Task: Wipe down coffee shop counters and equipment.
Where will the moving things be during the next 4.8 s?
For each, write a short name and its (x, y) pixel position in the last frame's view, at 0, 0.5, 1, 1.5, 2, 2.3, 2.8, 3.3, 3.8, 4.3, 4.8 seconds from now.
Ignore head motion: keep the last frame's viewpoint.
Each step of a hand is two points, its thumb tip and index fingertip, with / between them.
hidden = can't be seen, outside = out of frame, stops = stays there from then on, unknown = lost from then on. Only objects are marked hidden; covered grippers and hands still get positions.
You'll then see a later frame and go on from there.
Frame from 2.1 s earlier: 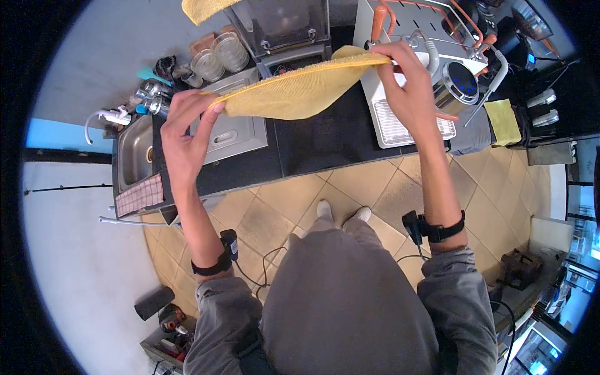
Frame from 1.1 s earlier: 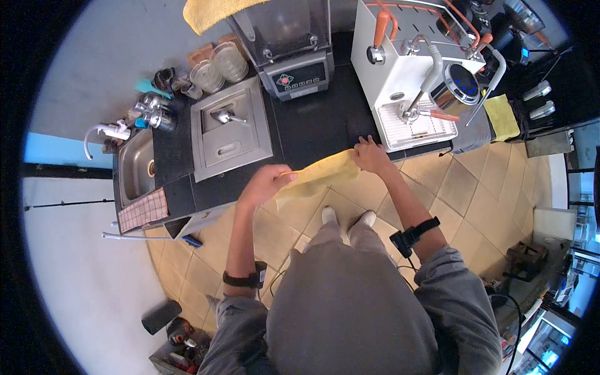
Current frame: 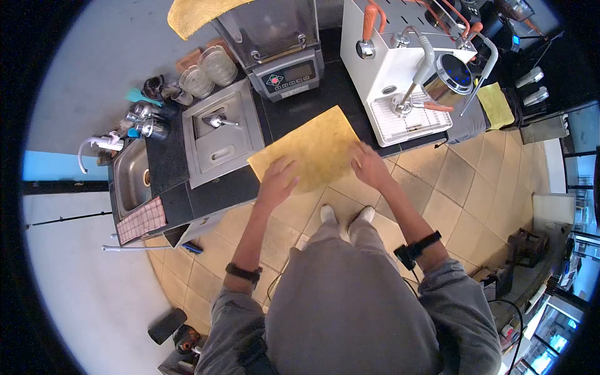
yellow cloth: (307, 153) (310, 152) (308, 150) (305, 150) (302, 151) (306, 146) (312, 144) (314, 137) (316, 135) (314, 137) (318, 131)
small black cloth: (356, 128) (356, 128) (356, 128) (365, 124) (372, 169) (411, 180) outside (398, 6) (398, 16) (395, 14) (401, 16)
left hand: (297, 180)/(293, 167) (309, 167)/(308, 145) (303, 160)/(303, 138) unknown
right hand: (353, 160)/(351, 147) (357, 140)/(356, 121) (359, 152)/(362, 145) (356, 141)/(358, 133) (376, 167)/(384, 170) (432, 177)/(423, 178) outside (394, 10)/(394, 6) (400, 21)/(389, 6) (405, 8)/outside (338, 148)/(333, 129)

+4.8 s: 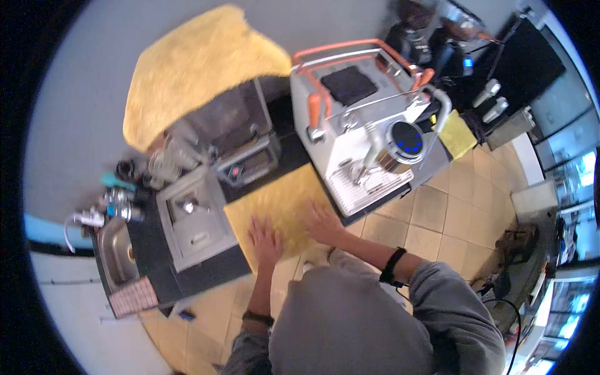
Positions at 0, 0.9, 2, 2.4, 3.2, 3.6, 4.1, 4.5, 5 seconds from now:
yellow cloth: (283, 214) (296, 218) hidden hidden hidden hidden hidden hidden hidden
left hand: (278, 232)/(267, 217) (284, 235)/(280, 222) (395, 247)/(389, 248) (451, 233)/(446, 234) (520, 248)/(518, 248) (545, 272)/(545, 271) (541, 281)/(539, 280) stops
right hand: (305, 226)/(297, 209) (379, 261)/(376, 257) (427, 332)/(424, 331) (465, 316)/(460, 318) (512, 299)/(510, 298) (532, 299)/(530, 300) stops

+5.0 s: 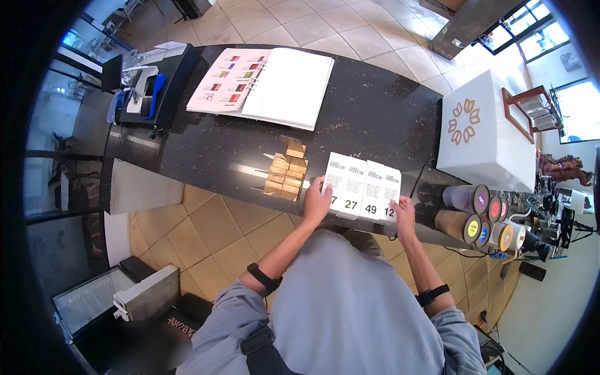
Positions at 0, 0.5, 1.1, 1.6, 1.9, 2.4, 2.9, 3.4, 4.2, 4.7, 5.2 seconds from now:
left hand: (329, 186)/(326, 179) (347, 188)/(334, 167) (262, 117)/(261, 107) (285, 121)/(293, 106) (291, 121)/(298, 107) (288, 113)/(295, 100) (195, 84)/(182, 69) (263, 114)/(266, 98) (203, 96)/(179, 78) (272, 120)/(280, 107) (272, 119)/(282, 109)
right hand: (392, 201)/(396, 198) (407, 198)/(409, 192) (362, 170)/(353, 168) (316, 120)/(317, 118) (316, 116)/(317, 119) (329, 99)/(325, 104) (295, 127)/(305, 107) (297, 121)/(303, 108) (304, 117)/(311, 102) (307, 119)/(311, 107) (312, 108)/(320, 103)

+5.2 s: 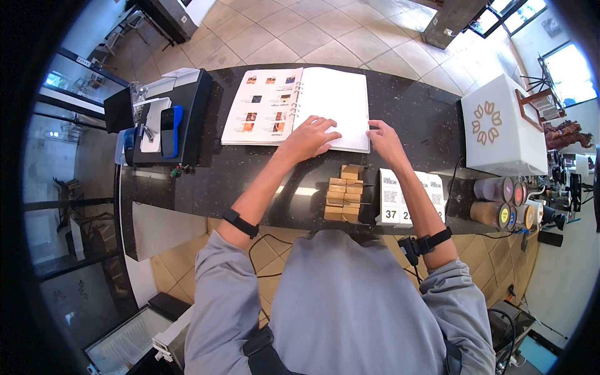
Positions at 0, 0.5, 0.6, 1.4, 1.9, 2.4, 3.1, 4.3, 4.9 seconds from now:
left hand: (330, 147)/(339, 135) (331, 149)/(338, 133) (326, 149)/(332, 132) (309, 124)/(317, 104) (256, 128)/(248, 105) (272, 110)/(266, 96) (304, 127)/(301, 104) (453, 282)/(452, 283) (469, 266)/(461, 266)
right hand: (368, 132)/(371, 125) (369, 124)/(374, 119) (370, 125)/(377, 119) (372, 118)/(366, 116) (356, 134)/(352, 130) (388, 149)/(384, 143) (446, 211)/(437, 217) (447, 334)/(443, 332) (449, 328)/(447, 328)

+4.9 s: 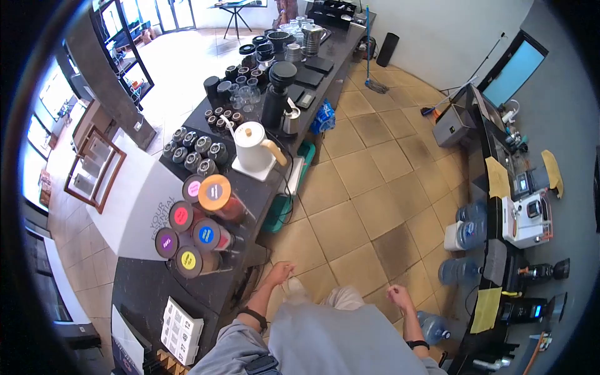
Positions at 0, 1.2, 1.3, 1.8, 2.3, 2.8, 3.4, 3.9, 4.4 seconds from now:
left hand: (294, 265)/(291, 274) (343, 121)/(343, 125) (342, 89)/(343, 91) (313, 46)/(310, 40) (305, 49)/(299, 43) (314, 39)/(312, 37) (388, 50)/(389, 51) (459, 107)/(460, 110) (485, 141)/(486, 144)
right hand: (388, 289)/(386, 292) (394, 141)/(393, 144) (394, 131)/(393, 135) (358, 63)/(355, 58) (329, 35)/(327, 27) (355, 46)/(351, 45) (432, 108)/(429, 113) (466, 177)/(464, 179) (501, 181)/(500, 181)

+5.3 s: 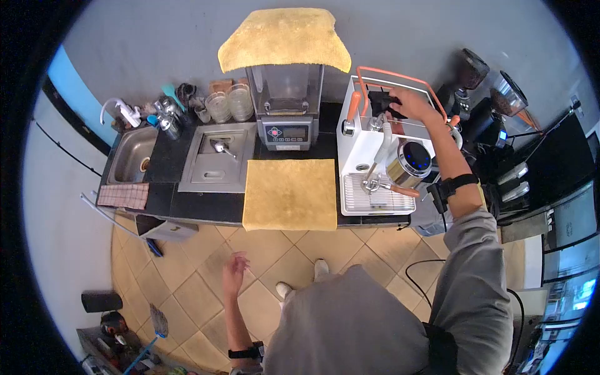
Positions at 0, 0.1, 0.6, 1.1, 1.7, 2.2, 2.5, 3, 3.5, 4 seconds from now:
small black cloth: (382, 102) (390, 87) (252, 244) (207, 365) outside outside outside outside outside outside
left hand: (242, 260)/(245, 256) (249, 257)/(252, 252) (231, 296)/(228, 283) outside outside outside outside outside outside outside
right hand: (393, 107)/(390, 95) (396, 91)/(396, 78) (242, 278)/(238, 263) outside outside outside outside outside outside outside

